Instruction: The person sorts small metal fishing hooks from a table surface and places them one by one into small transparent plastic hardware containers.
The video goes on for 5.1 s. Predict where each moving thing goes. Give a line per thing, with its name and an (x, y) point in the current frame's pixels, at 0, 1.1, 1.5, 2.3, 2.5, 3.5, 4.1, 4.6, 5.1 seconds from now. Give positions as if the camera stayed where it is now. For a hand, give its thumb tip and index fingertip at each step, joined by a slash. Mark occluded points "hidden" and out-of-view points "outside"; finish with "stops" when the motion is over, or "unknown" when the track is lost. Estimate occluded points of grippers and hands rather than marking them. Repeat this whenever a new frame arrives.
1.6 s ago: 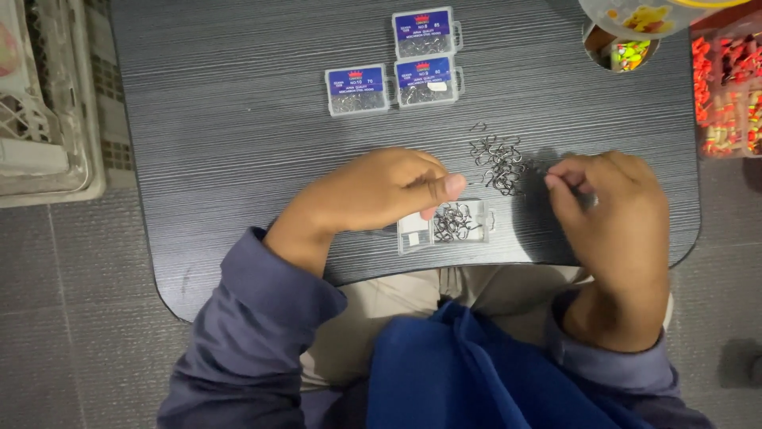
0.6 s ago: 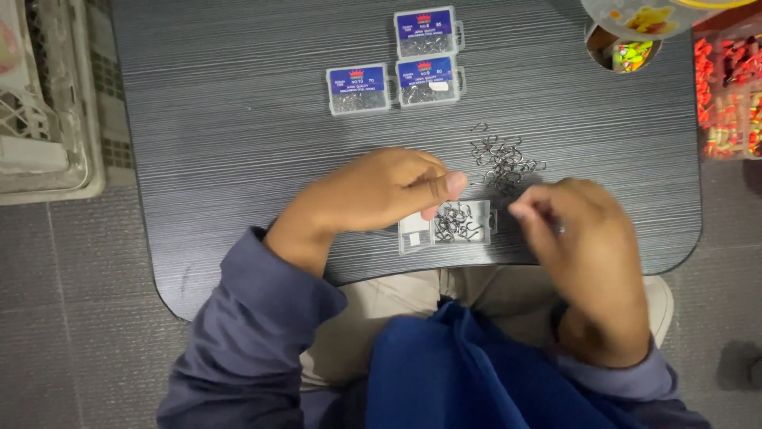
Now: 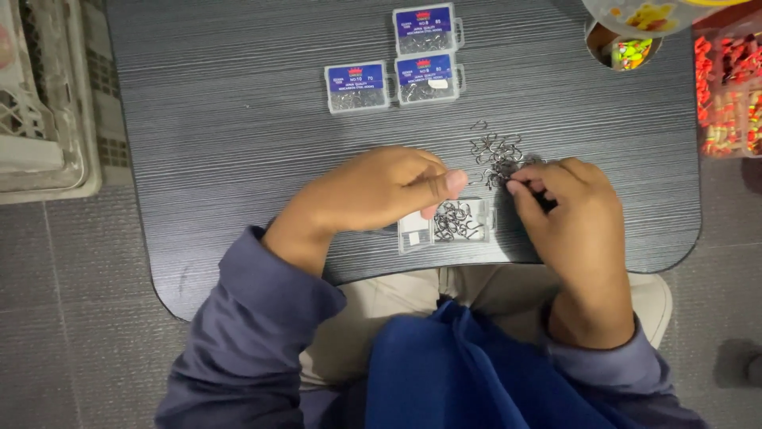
right hand: (515, 184)/(517, 176) (488, 220)/(485, 218) (507, 207)/(504, 205) (552, 161)/(557, 149) (547, 163)/(550, 156) (513, 174)/(518, 170) (538, 179)/(531, 175) (491, 208)/(484, 207) (508, 227)/(506, 224)

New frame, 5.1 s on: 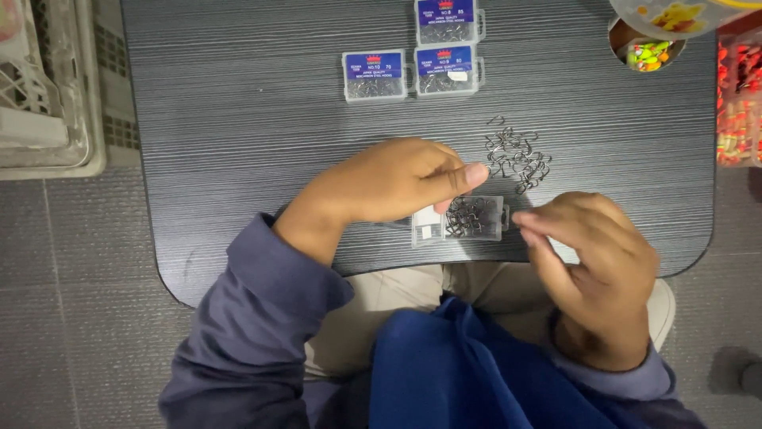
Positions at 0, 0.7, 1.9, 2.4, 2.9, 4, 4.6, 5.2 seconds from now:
small metal fishing hook: hidden hidden (548, 189) (533, 196) (503, 214) hidden hidden hidden
left hand: (484, 169)/(437, 218) (486, 171)/(437, 217) (485, 169)/(435, 218) (490, 183)/(482, 183) (486, 227)/(487, 217) (489, 225)/(481, 223) (481, 150)/(493, 188) (483, 158)/(490, 193)
right hand: (526, 224)/(524, 221) (523, 192)/(528, 171) (554, 177)/(551, 175) (544, 194)/(542, 196) (519, 217)/(515, 214) (561, 197)/(573, 199) (515, 217)/(521, 219) (521, 178)/(528, 174)

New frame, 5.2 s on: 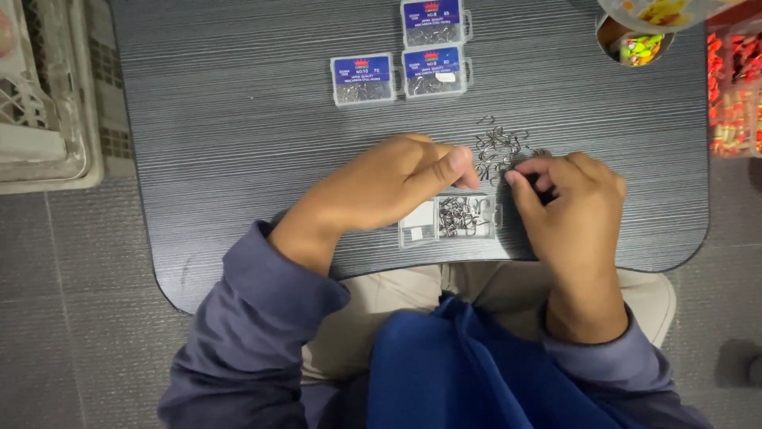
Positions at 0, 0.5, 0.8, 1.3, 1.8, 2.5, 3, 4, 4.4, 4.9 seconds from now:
open clear plastic hook box: (449, 219) (449, 223) (445, 226) (445, 226) (445, 226) (445, 226) (445, 226) (445, 226) (445, 226) (487, 240)
small metal fishing hook: hidden hidden (520, 170) (494, 212) (480, 222) hidden hidden hidden hidden hidden
left hand: (465, 155)/(479, 190) (470, 166)/(473, 206) (470, 165)/(473, 205) (470, 166)/(469, 203) (465, 227)/(472, 226) (459, 212)/(461, 225) (479, 193)/(446, 204) (480, 185)/(429, 220) (483, 185)/(416, 204) (434, 209)/(469, 232)
right hand: (513, 174)/(519, 170) (514, 177)/(518, 173) (531, 172)/(529, 171) (501, 210)/(501, 212) (487, 218)/(491, 219) (517, 203)/(524, 212) (502, 218)/(504, 214) (499, 216)/(496, 211) (544, 173)/(553, 168) (545, 195)/(546, 200)

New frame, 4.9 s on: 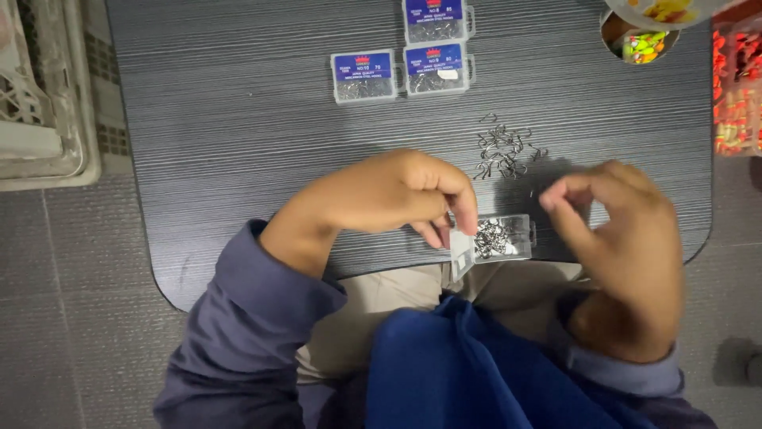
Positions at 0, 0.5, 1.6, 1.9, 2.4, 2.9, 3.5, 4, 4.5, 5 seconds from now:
open clear plastic hook box: (491, 241) (485, 241) (480, 229) stops
left hand: (437, 209)/(472, 233) (437, 225)/(459, 243) (428, 216)/(454, 231) (434, 214)/(459, 228) (433, 219)/(456, 229) (428, 215)/(456, 229) (424, 211)/(454, 230) (427, 217)/(453, 231) (427, 216)/(454, 230) (430, 215)/(461, 228)
right hand: (549, 196)/(550, 200) (500, 174)/(515, 162) (540, 189)/(532, 183) (531, 169)/(531, 161) (538, 216)/(529, 205) (539, 158)/(549, 144) (537, 199)/(528, 190) (525, 164)/(530, 160) (521, 169)/(528, 157) (514, 166)/(523, 164)

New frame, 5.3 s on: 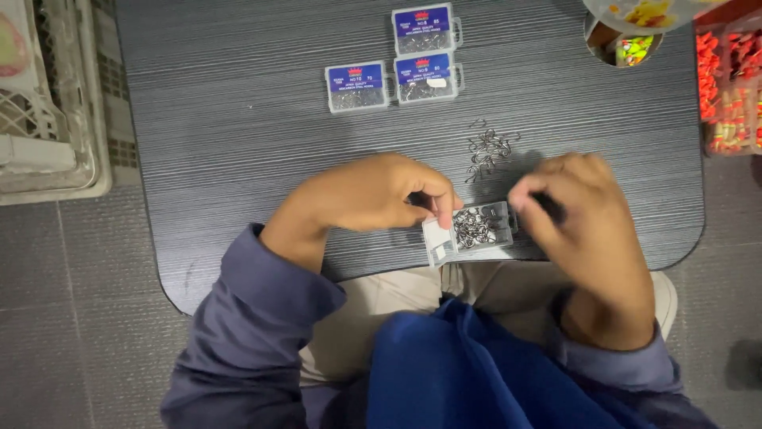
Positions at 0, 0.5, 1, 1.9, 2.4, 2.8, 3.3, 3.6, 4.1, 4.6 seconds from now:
right hand: (515, 196)/(516, 197) (501, 168)/(504, 162) (508, 201)/(506, 201) (514, 177)/(521, 172) (509, 208)/(509, 199) (595, 153)/(590, 139) (543, 172)/(544, 172) (531, 165)/(531, 151) (533, 178)/(531, 180) (505, 169)/(507, 157)

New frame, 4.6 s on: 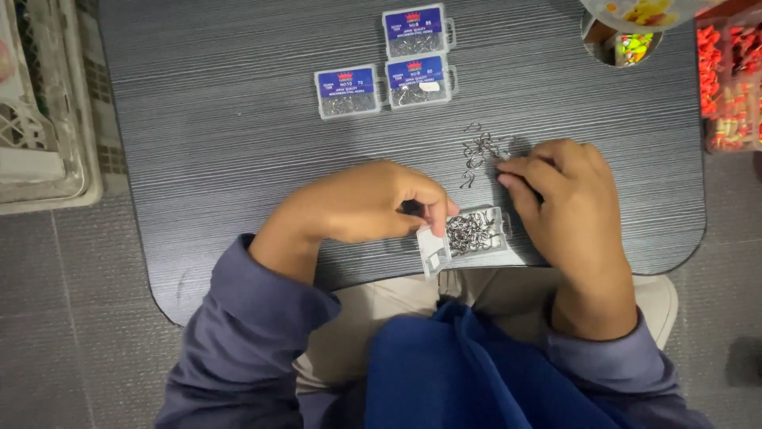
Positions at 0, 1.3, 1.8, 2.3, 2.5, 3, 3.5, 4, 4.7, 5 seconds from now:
right hand: (501, 175)/(503, 163) (524, 185)/(515, 184) (525, 165)/(524, 162) (531, 161)/(515, 138) (527, 174)/(528, 160) (507, 191)/(496, 189) (493, 192)/(504, 176) (523, 183)/(532, 173) (516, 177)/(505, 167) (499, 174)/(500, 164)

